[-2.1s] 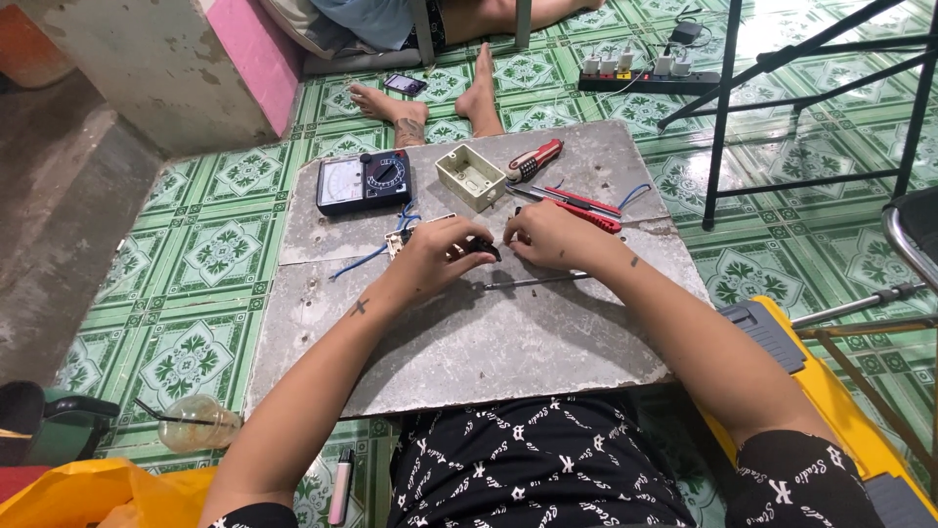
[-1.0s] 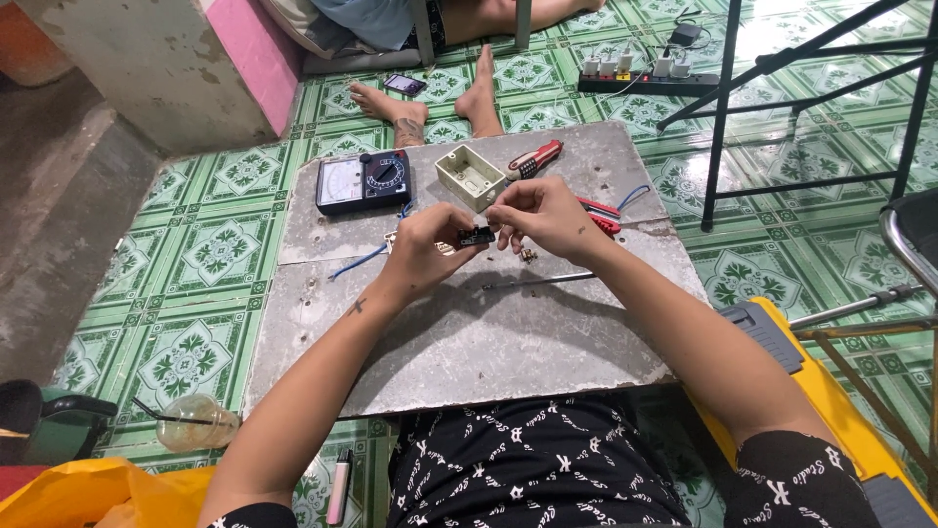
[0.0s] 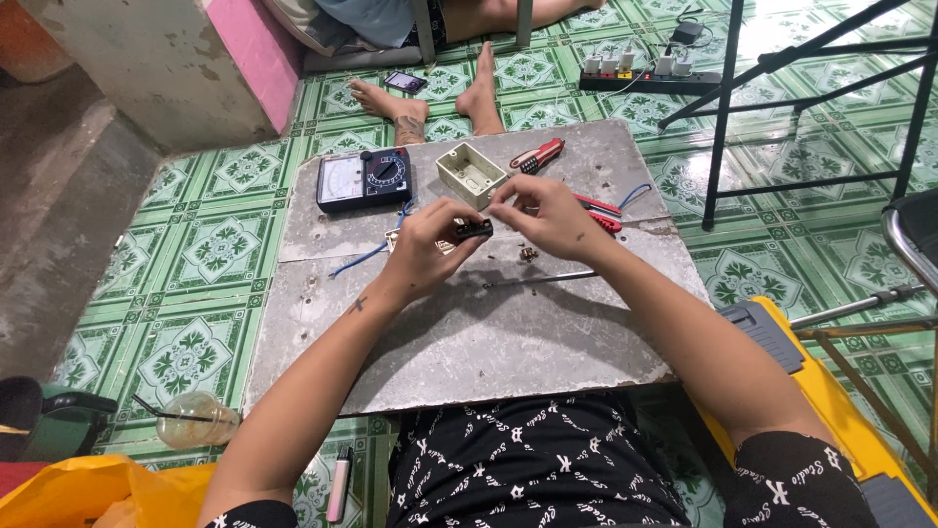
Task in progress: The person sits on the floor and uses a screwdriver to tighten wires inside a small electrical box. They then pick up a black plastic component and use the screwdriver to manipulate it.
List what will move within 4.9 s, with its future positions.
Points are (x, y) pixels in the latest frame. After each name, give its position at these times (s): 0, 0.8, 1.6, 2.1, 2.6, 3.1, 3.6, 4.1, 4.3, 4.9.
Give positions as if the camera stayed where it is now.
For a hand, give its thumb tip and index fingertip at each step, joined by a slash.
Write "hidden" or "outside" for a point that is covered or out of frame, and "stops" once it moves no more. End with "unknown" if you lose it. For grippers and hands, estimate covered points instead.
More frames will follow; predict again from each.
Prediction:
black plastic switch module: (472, 230) (469, 243) (476, 318) (465, 331) (466, 337) stops
thin metal screwdriver: (542, 279) (542, 279) (542, 279) (542, 279) (542, 279) (542, 279) (543, 280) (544, 280) (544, 280) (533, 253)
left hand: (482, 235)/(481, 220) (480, 249)/(483, 230) (477, 333)/(489, 304) (473, 342)/(458, 331) (474, 347)/(456, 336) stops
right hand: (492, 209)/(490, 208) (538, 253)/(531, 251) (521, 243)/(510, 244) (483, 302)/(477, 300) (467, 329)/(459, 335) (460, 330)/(477, 335) (473, 297)/(477, 300) (521, 288)/(522, 284) (518, 282)/(523, 279) (500, 213)/(483, 210)

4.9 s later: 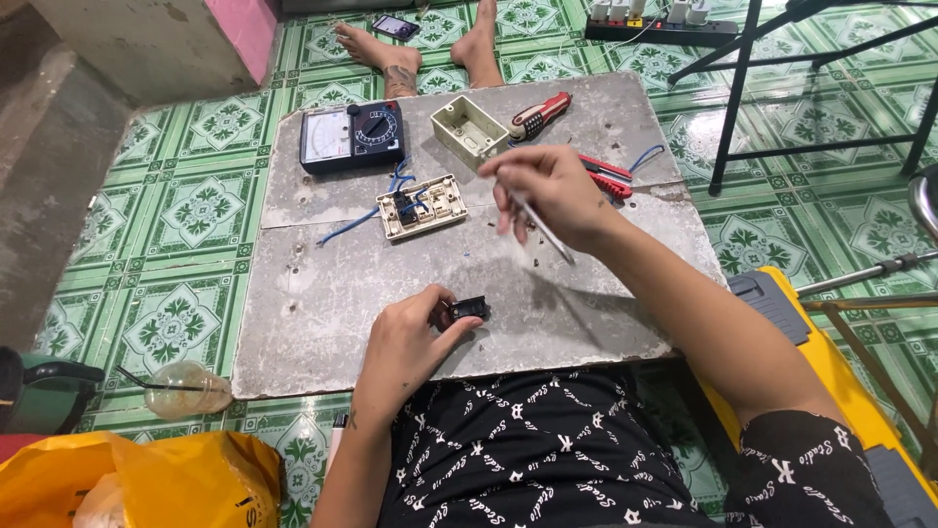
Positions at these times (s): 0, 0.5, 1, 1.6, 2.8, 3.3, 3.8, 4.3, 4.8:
thin metal screwdriver: (536, 220) (498, 183) (485, 197) (476, 249) (470, 265) (463, 261) (458, 263) stops
right hand: (501, 175)/(482, 172) (481, 187)/(492, 226) (471, 205)/(486, 231) (460, 258)/(459, 276) (456, 276)/(461, 290) (441, 283)/(446, 286) (448, 269)/(427, 276) (452, 268)/(429, 281) (445, 274)/(424, 283)

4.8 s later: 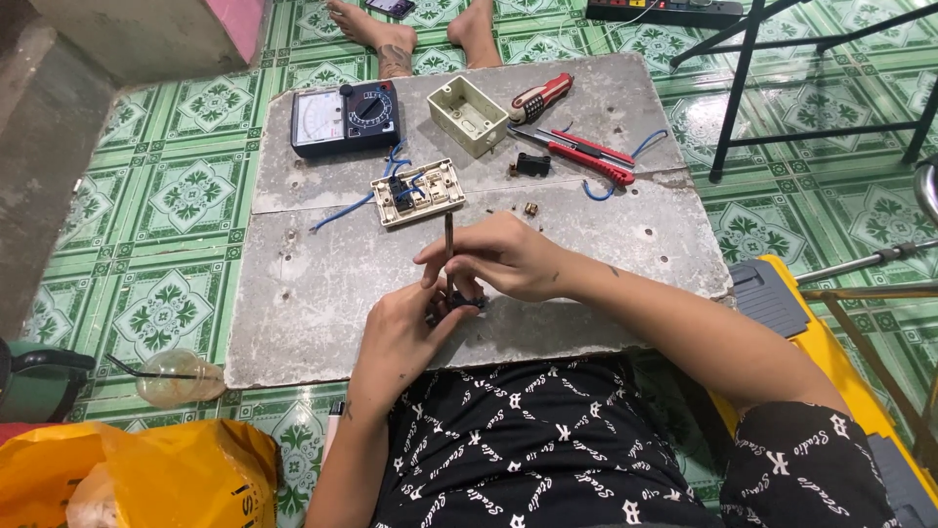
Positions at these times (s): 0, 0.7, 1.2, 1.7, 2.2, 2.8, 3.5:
thin metal screwdriver: (448, 254) (448, 262) (449, 268) (448, 272) (452, 268) (452, 277) (452, 288)
right hand: (442, 262)/(420, 271) (436, 280)/(445, 269) (434, 283)/(440, 276) (438, 282)/(443, 279) (436, 282)/(444, 278) (438, 294)/(449, 284) (440, 300)/(446, 291)

